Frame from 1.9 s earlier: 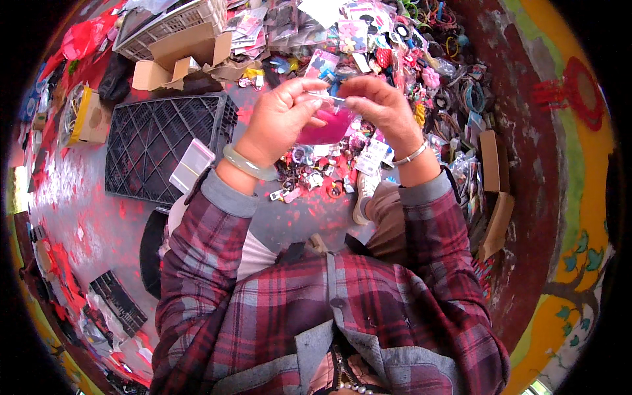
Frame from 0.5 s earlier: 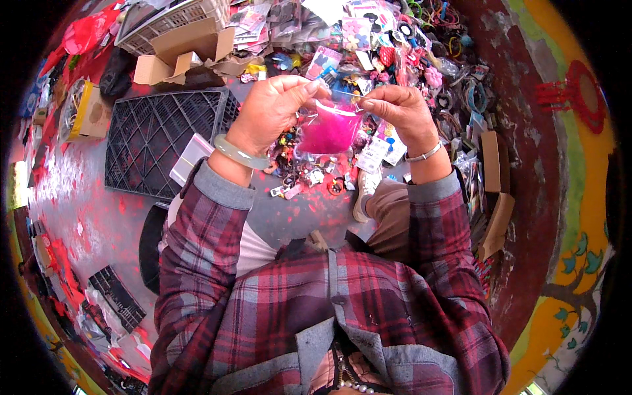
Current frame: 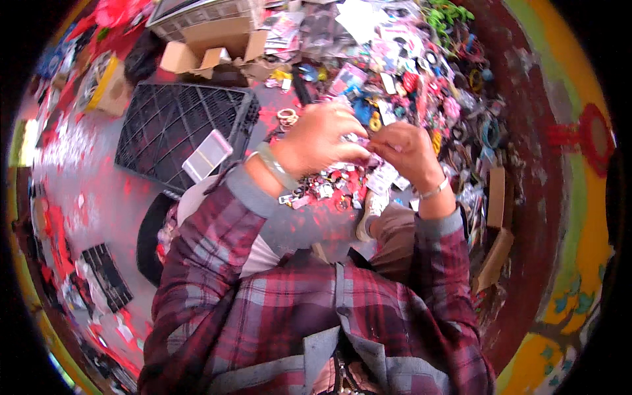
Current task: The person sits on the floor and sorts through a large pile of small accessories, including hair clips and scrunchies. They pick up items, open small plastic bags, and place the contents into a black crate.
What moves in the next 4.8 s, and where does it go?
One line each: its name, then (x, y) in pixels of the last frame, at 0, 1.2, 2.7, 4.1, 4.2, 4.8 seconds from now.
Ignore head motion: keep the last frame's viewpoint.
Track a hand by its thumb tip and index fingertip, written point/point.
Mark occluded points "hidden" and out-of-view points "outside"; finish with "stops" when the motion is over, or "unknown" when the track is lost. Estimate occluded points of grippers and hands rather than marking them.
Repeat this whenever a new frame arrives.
magenta pom-pom in clear bag: (363, 158) (340, 235) (171, 228) stops
left hand: (362, 151)/(362, 136) (318, 238)/(314, 228) (165, 244)/(168, 240) (182, 235)/(181, 235) (182, 240)/(182, 239) (179, 234)/(177, 238)
right hand: (374, 146)/(377, 142) (370, 217)/(369, 215) (371, 173)/(368, 177) (353, 184)/(351, 188) (350, 185)/(349, 189) (358, 192)/(356, 196)

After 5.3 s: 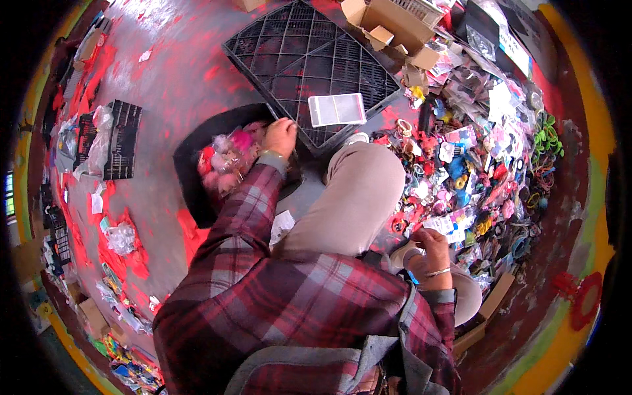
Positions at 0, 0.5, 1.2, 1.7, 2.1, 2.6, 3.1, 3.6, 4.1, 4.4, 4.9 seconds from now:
small clear plastic bag: hidden hidden hidden (324, 110) (305, 112) (282, 119) (268, 111) (504, 158) (493, 179) (477, 187) (486, 203)
left hand: (290, 125)/(288, 123) (316, 115)/(303, 120) (305, 112)/(302, 121) (306, 110)/(303, 113) (298, 114)/(296, 118) (280, 122)/(278, 125) (269, 114)/(268, 116) (490, 122)/(496, 128) (485, 128)/(489, 141) (498, 161)/(503, 152) (489, 191)/(484, 195)
right hand: (420, 233)/(415, 234) (406, 231)/(401, 235) (405, 228)/(400, 232) (405, 229)/(399, 232) (403, 229)/(399, 232) (403, 229)/(399, 231) (410, 226)/(405, 229) (458, 208)/(501, 189) (501, 205)/(500, 197) (487, 204)/(480, 200) (498, 210)/(490, 208)

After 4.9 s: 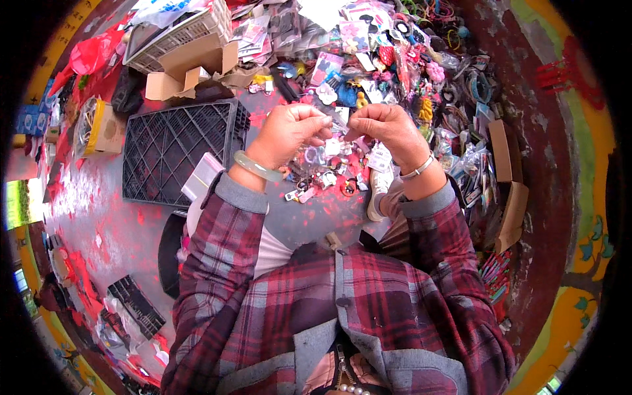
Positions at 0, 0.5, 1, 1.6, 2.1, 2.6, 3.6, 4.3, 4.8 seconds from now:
small clear plastic bag: (336, 128) (329, 119) (333, 130) (331, 131) (336, 140) (329, 156) hidden hidden hidden
left hand: (324, 118)/(330, 123) (307, 103)/(321, 114) (320, 116)/(326, 120) (317, 128)/(323, 120) (327, 138)/(329, 135) (323, 163)/(328, 158) (327, 219)/(329, 212) (305, 202)/(306, 197) (313, 204)/(313, 199)
right hand: (354, 121)/(349, 125) (356, 115)/(348, 122) (348, 126)/(344, 127) (346, 127)/(343, 125) (344, 138)/(344, 134) (340, 161)/(333, 157) (349, 135)/(349, 132) (332, 151)/(345, 143) (319, 143)/(322, 132)

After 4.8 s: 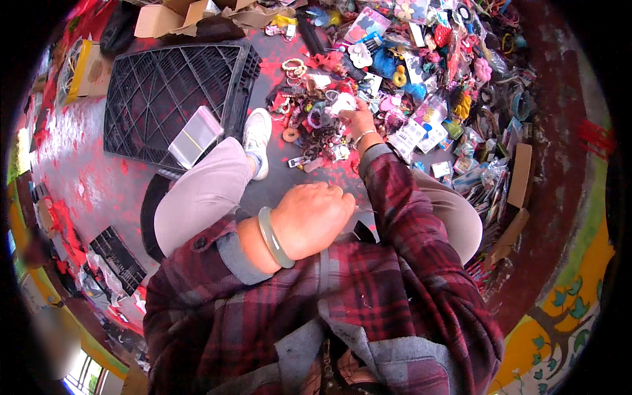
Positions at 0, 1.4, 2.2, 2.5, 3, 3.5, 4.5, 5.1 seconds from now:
small clear plastic bag: hidden hidden (432, 162) (441, 165) (443, 183) (431, 224) (420, 194) (415, 183)
pale pink scrunchie with card tag: (342, 104) (358, 121) (439, 132) (443, 136) (446, 165) (445, 178) (453, 132) (433, 135)
left hand: (336, 215)/(337, 209) (345, 206)/(348, 201) (410, 157)/(420, 157) (416, 160)/(427, 159) (412, 177)/(421, 177) (403, 210)/(410, 210) (396, 189)/(403, 187) (390, 173)/(399, 173)
right hand: (341, 111)/(345, 98) (374, 125)/(374, 122) (467, 134)/(451, 116) (475, 138)/(457, 120) (467, 153)/(454, 114) (465, 133)/(457, 123) (470, 113)/(458, 107) (458, 125)/(445, 116)

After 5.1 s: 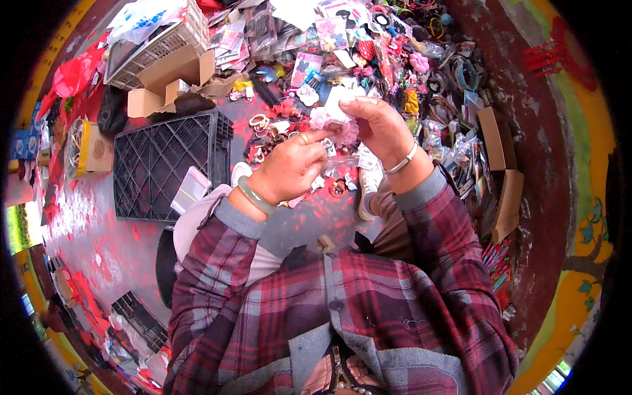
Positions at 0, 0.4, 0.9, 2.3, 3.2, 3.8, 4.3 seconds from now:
small clear plastic bag: (341, 164) (325, 148) (321, 141) (307, 125) (312, 130) (306, 125) (319, 140)
pale pink scrunchie with card tag: (335, 121) (342, 106) (311, 113) (335, 148) (333, 146) (307, 106) (326, 127)
left hand: (318, 163)/(324, 161) (316, 150)/(315, 148) (312, 151)/(311, 145) (294, 130)/(289, 127) (301, 136)/(301, 131) (304, 129)/(299, 121) (319, 142)/(324, 131)
right hand: (346, 103)/(339, 104) (359, 92)/(352, 95) (354, 109)/(335, 100) (336, 127)/(331, 112) (331, 124)/(333, 117) (340, 113)/(333, 92) (337, 138)/(326, 85)

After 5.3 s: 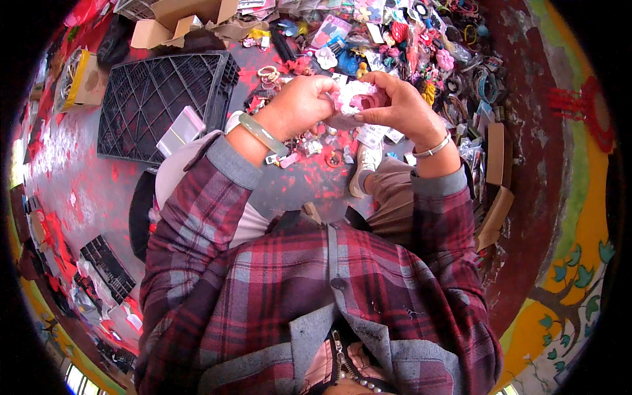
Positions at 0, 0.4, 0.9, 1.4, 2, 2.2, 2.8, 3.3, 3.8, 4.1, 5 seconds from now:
small clear plastic bag: (340, 113) (341, 112) (341, 114) (342, 113) (339, 124) (339, 123) (344, 120) (349, 115) (342, 77) (334, 62) (334, 74)
pale pink scrunchie with card tag: (357, 99) (360, 97) (360, 99) (360, 97) (371, 93) (369, 102) (366, 105) (368, 107) (362, 73) (347, 70) (349, 77)
left hand: (333, 106)/(341, 105) (337, 104)/(350, 102) (339, 95)/(355, 83) (339, 89)/(352, 70) (348, 124)/(350, 119) (343, 125)/(350, 123) (343, 127)/(354, 120) (341, 124)/(350, 111) (340, 86)/(325, 80) (339, 83)/(331, 81) (340, 86)/(330, 90)
right hand: (359, 112)/(359, 85) (358, 110)/(361, 93) (357, 113)/(356, 93) (357, 108)/(357, 96) (371, 100)/(364, 89) (366, 115)/(360, 103) (360, 118)/(354, 105) (363, 121)/(355, 107) (353, 83)/(352, 79) (345, 81)/(353, 76) (347, 83)/(359, 76)

